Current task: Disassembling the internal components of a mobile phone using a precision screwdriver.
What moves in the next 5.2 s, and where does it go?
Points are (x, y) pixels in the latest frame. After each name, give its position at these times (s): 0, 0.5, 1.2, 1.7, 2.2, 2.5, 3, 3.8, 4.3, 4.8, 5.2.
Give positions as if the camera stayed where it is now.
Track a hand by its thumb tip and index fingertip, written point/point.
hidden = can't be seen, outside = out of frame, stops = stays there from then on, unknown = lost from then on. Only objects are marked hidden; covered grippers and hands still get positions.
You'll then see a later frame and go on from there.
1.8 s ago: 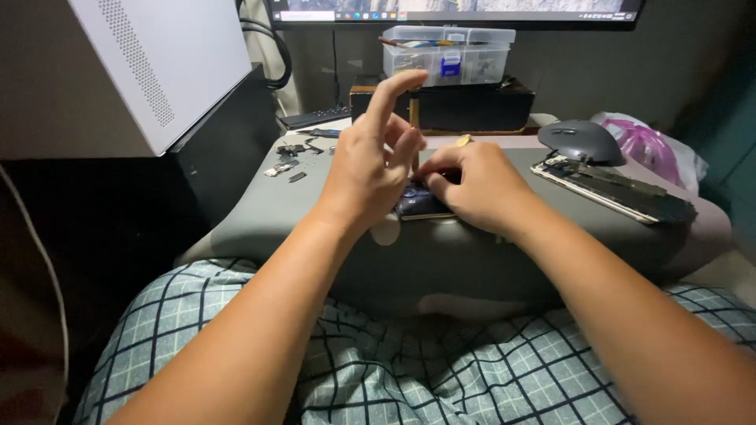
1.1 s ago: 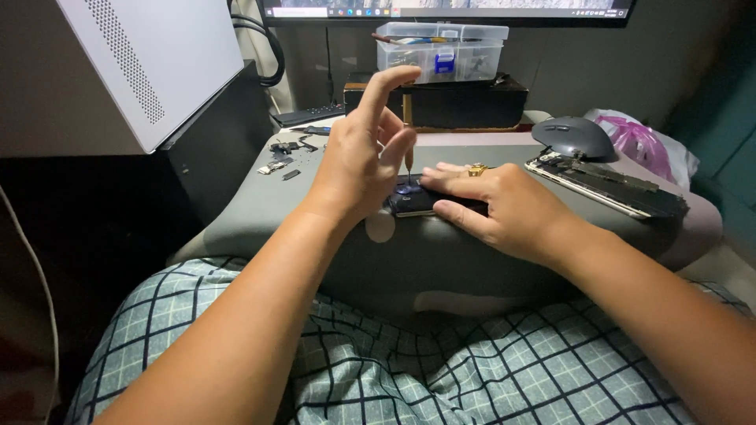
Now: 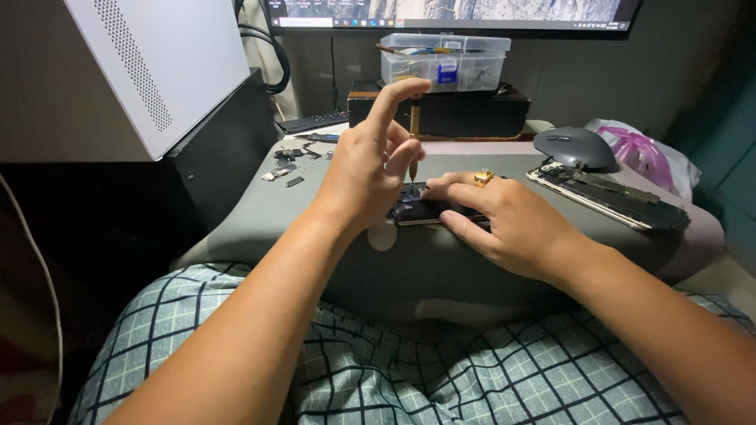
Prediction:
gold precision screwdriver: (415, 133) (410, 132) (320, 109) (324, 114) (325, 115) (326, 114) (326, 113) (252, 96) (265, 102) (270, 103) (274, 105)
dark blue smartphone: (438, 207) (439, 209) (441, 196) (443, 176) (437, 160) (422, 155) stops
gold phone back housing: (600, 203) (600, 203) (600, 203) hidden hidden hidden (594, 198) (489, 212) (438, 209) stops
phone screen assembly: (610, 198) (610, 198) (610, 198) hidden hidden hidden (598, 191) (489, 204) (439, 201) stops
narrow phone logic board: (610, 184) (610, 184) (610, 184) hidden hidden hidden (592, 179) (482, 190) (432, 189) (433, 188) (439, 166)
left hand: (431, 141)/(427, 89) (429, 144)/(418, 90) (325, 116)/(283, 68) (327, 116)/(287, 70) (327, 117)/(288, 70) (327, 116)/(287, 70) (331, 119)/(293, 72) (256, 99)/(208, 66) (265, 104)/(219, 68) (271, 105)/(229, 69) (275, 107)/(231, 69)
right hand: (446, 217)/(425, 198) (443, 218)/(426, 200) (445, 205)/(432, 182) (457, 181)/(444, 162) (442, 163)/(435, 147) (449, 169)/(443, 128) (578, 205)/(599, 170) (485, 221)/(477, 185) (433, 206)/(428, 175) (442, 195)/(443, 198) (446, 169)/(447, 174)

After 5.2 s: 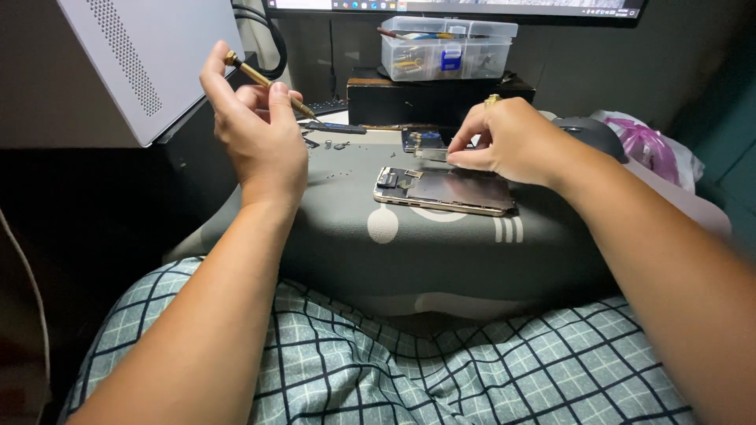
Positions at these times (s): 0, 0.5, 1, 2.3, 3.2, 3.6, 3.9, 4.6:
gold precision screwdriver: (272, 87) (275, 89) (281, 91) (286, 93) (303, 98) (338, 115) (354, 121) (374, 125)
phone screen assembly: (445, 189) (445, 189) (445, 189) (593, 175) (602, 184) (608, 190) stops
narrow phone logic board: (444, 155) (481, 161) (498, 170) (503, 176) (503, 176) hidden hidden hidden
left hand: (273, 90)/(226, 47) (275, 89)/(230, 50) (280, 91)/(240, 51) (285, 93)/(247, 52) (300, 97)/(268, 54) (343, 115)/(322, 92) (355, 119)/(342, 102) (372, 115)/(348, 100)
right hand: (451, 158)/(452, 163) (490, 167)/(491, 164) (508, 174)/(511, 175) (583, 191)/(594, 159) (456, 214)/(449, 179) (442, 152)/(435, 160) (446, 138)/(437, 155) (429, 165)/(429, 156)

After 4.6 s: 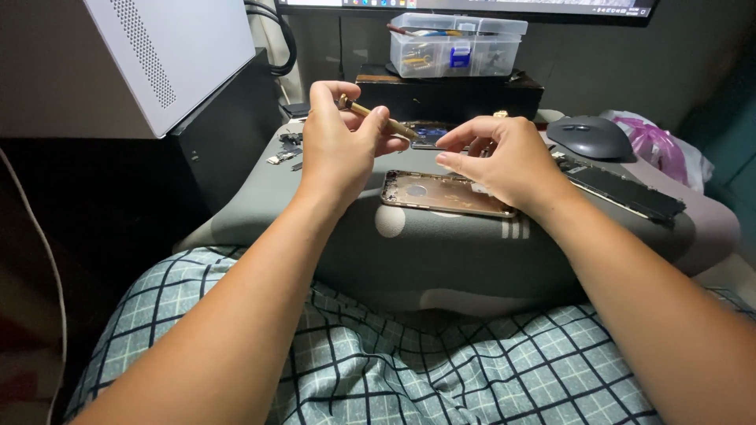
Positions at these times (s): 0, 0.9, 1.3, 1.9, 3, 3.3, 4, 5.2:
gold precision screwdriver: (383, 120) (392, 125) (389, 123) (338, 113) (349, 112) (363, 115) (367, 116) (391, 125)
left hand: (381, 111)/(357, 96) (393, 115)/(370, 99) (392, 113)/(369, 94) (335, 101)/(311, 88) (353, 102)/(332, 79) (368, 105)/(348, 77) (369, 108)/(356, 82) (391, 113)/(368, 92)
right hand: (436, 160)/(437, 152) (436, 164)/(441, 162) (432, 168)/(439, 158) (421, 157)/(400, 152) (414, 162)/(396, 154) (414, 162)/(397, 156) (423, 158)/(405, 154) (436, 175)/(434, 170)

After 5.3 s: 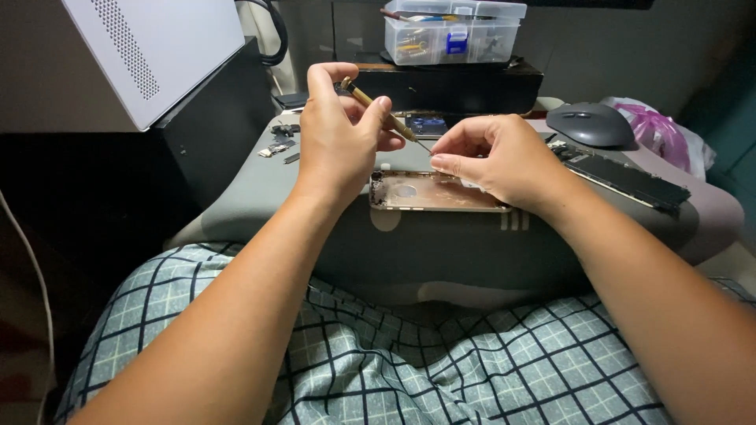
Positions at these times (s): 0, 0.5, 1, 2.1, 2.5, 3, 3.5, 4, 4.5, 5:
gold precision screwdriver: (384, 113) (386, 114) (386, 115) (397, 122) (400, 122) (418, 115) (425, 115) stops
left hand: (384, 101)/(360, 77) (387, 103)/(361, 78) (389, 102)/(363, 79) (405, 110)/(387, 78) (408, 113)/(392, 78) (424, 115)/(427, 61) (431, 103)/(440, 60) (411, 110)/(446, 54) (441, 105)/(447, 54) (442, 108)/(446, 57)
right hand: (432, 164)/(432, 162) (432, 163)/(434, 165) (433, 162)/(433, 166) (440, 169)/(431, 158) (439, 168)/(431, 157) (438, 169)/(429, 153) (444, 172)/(432, 148) stops

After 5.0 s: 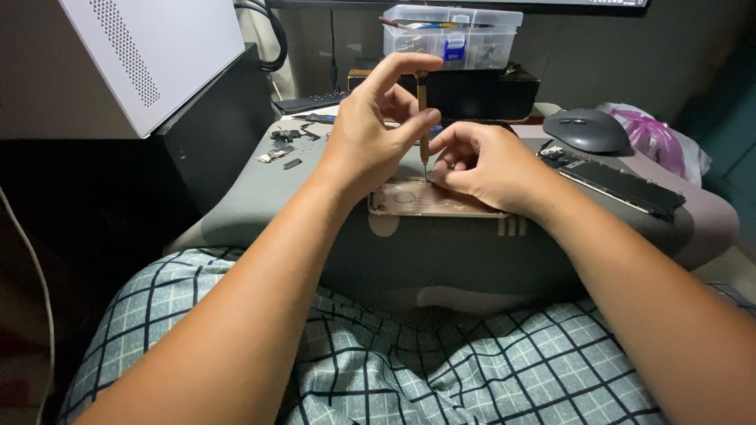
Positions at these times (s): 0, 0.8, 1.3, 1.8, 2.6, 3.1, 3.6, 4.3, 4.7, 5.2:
gold precision screwdriver: (423, 120) (421, 121) (384, 110) (400, 123) (420, 123) (425, 122) (424, 119) (360, 104) (295, 69) (282, 71)
left hand: (438, 117)/(442, 67) (428, 129)/(437, 66) (387, 104)/(375, 54) (402, 119)/(395, 71) (416, 123)/(433, 70) (436, 125)/(442, 68) (435, 124)/(444, 67) (357, 91)/(341, 47) (294, 76)/(296, 46) (281, 80)/(290, 60)
right hand: (442, 181)/(427, 157) (440, 181)/(426, 160) (435, 176)/(424, 163) (434, 175)/(423, 161) (434, 174)/(424, 160) (436, 178)/(425, 162) (435, 176)/(424, 160) (435, 175)/(424, 162) (445, 157)/(437, 150) (546, 55)/(534, 42)

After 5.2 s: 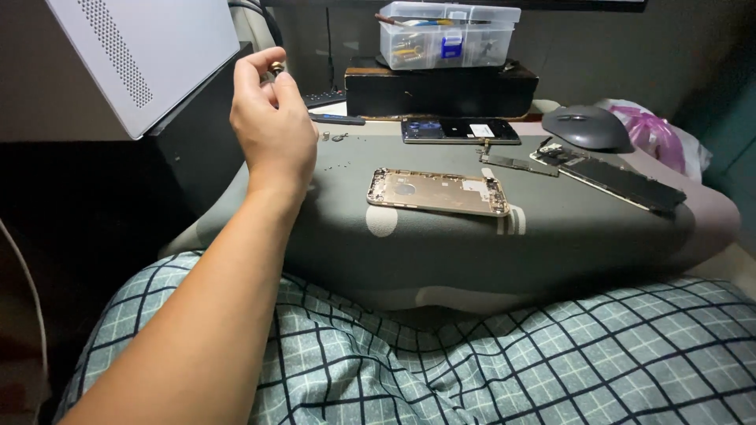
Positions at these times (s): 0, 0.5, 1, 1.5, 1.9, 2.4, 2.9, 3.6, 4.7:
gold precision screwdriver: (278, 71) (279, 67) (259, 67) hidden hidden hidden hidden (386, 109) (369, 120)
gold phone back housing: (437, 192) (437, 192) (434, 192) (435, 192) (441, 186) (462, 141) (444, 175) (425, 202) (422, 195)
left hand: (276, 80)/(285, 60) (276, 80)/(287, 60) (260, 71)/(274, 47) (257, 126)/(277, 123) (259, 147)/(259, 151) (279, 136)/(267, 127) (264, 96)/(261, 101) (389, 118)/(406, 103) (406, 113)/(419, 109)
right hand: (544, 52)/(532, 39) (478, 116)/(478, 72) (438, 219)/(430, 162) (431, 212)/(454, 157) (458, 227)/(470, 176) (500, 129)/(493, 130) (436, 128)/(449, 109) (411, 145)/(411, 152) (421, 158)/(417, 160)

